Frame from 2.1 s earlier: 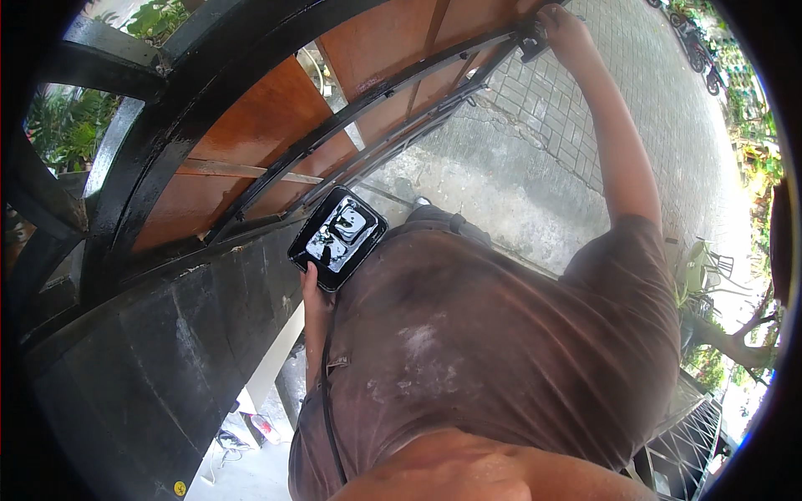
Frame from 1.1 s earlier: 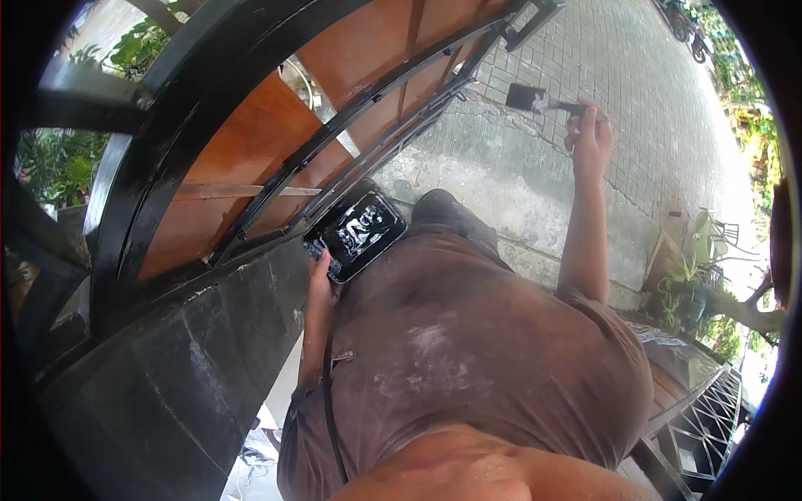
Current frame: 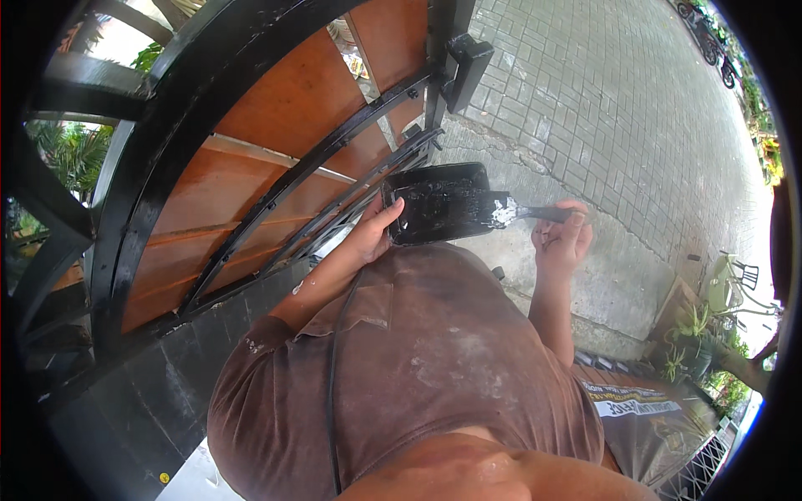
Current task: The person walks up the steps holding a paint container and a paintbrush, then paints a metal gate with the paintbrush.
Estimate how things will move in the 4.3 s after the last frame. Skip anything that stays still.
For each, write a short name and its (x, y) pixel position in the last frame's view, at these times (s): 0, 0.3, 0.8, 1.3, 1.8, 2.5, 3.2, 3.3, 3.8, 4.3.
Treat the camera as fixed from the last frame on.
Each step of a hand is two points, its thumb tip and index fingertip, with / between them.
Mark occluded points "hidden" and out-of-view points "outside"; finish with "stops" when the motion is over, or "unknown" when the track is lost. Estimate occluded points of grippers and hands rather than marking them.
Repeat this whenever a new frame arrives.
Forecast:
black plastic paint container: (437, 203) (440, 181) (454, 154) (476, 170) (462, 174) (438, 185) (382, 254) (383, 256) (385, 275) (389, 267)
paintbrush with black bristles: (511, 212) (497, 175) (511, 152) (525, 164) (524, 163) (492, 177) (404, 211) (406, 211) (407, 227) (413, 220)
left hand: (399, 198)/(410, 183) (401, 176)/(409, 162) (411, 154)/(426, 149) (439, 183)/(441, 168) (439, 200)/(428, 183) (416, 216)/(410, 201) (357, 283)/(352, 261) (357, 285)/(355, 263) (358, 323)/(343, 270) (335, 356)/(329, 274)
right hand: (581, 214)/(559, 202) (554, 179)/(537, 169) (546, 150)/(534, 148) (550, 158)/(541, 152) (554, 172)/(544, 152) (520, 179)/(516, 157) (407, 168)/(389, 171) (400, 179)/(381, 180) (413, 225)/(370, 220) (431, 214)/(375, 212)

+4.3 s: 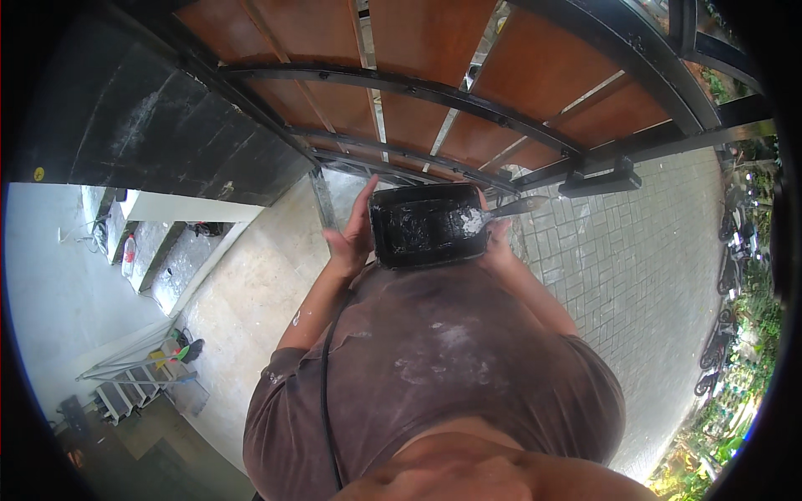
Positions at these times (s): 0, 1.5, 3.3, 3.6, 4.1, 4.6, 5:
black plastic paint container: (429, 225) (464, 199) (500, 219) (506, 226) (477, 222) (412, 179) (394, 176)
paintbrush with black bristles: (485, 217) (521, 207) (544, 239) (549, 241) (527, 225) (470, 191) (447, 200)
left hand: (315, 236)/(371, 181) (357, 495)/(247, 326) (562, 360)/(574, 327) (447, 289)/(502, 260) (429, 202)/(439, 185) (370, 158)/(386, 156) (356, 142)/(373, 141)
right hand: (512, 225)/(459, 183) (553, 220)/(506, 173) (566, 243)/(532, 205) (568, 248)/(536, 210) (542, 236)/(507, 189) (491, 214)/(472, 157) (463, 192)/(469, 173)

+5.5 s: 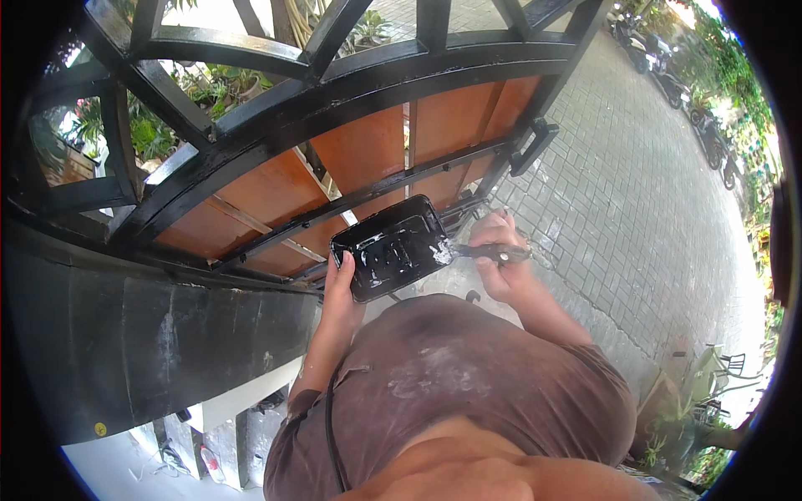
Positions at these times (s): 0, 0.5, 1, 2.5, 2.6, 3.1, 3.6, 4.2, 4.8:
black plastic paint container: (391, 248) (393, 237) (389, 238) (401, 226) (401, 224) (400, 230) (398, 236) (408, 226) (427, 217)
paintbrush with black bristles: (459, 250) (478, 223) (453, 226) (500, 219) (500, 217) (469, 226) (470, 230) (503, 217) (525, 211)
left hand: (347, 251)/(355, 236) (330, 241)/(349, 224) (342, 246)/(347, 225) (324, 232)/(358, 216) (325, 233)/(358, 217) (353, 242)/(358, 225) (350, 251)/(354, 236) (354, 244)/(362, 223) (374, 229)/(381, 210)
right hand: (468, 262)/(473, 245) (475, 244)/(489, 216) (451, 253)/(461, 225) (494, 237)/(498, 214) (499, 233)/(507, 213) (482, 237)/(490, 222) (476, 245)/(488, 229) (502, 231)/(517, 221) (529, 221)/(540, 211)

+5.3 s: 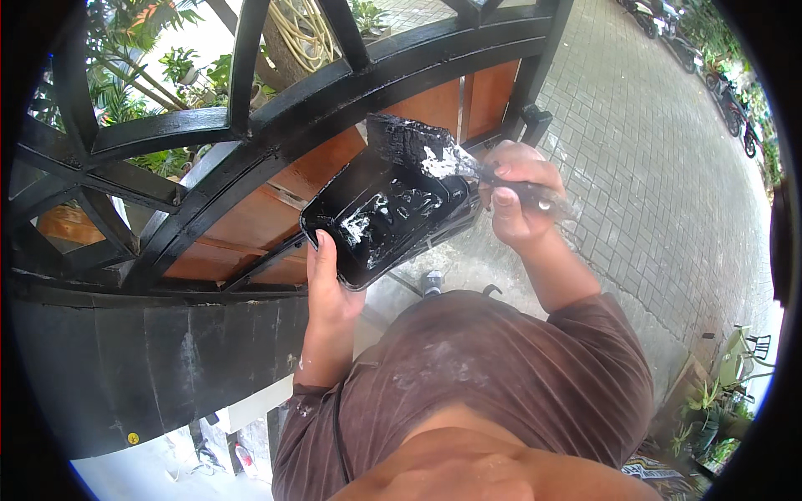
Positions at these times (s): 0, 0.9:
paintbrush with black bristles: (466, 167) (453, 122)
right hand: (487, 187)/(499, 169) (470, 155)/(486, 135)

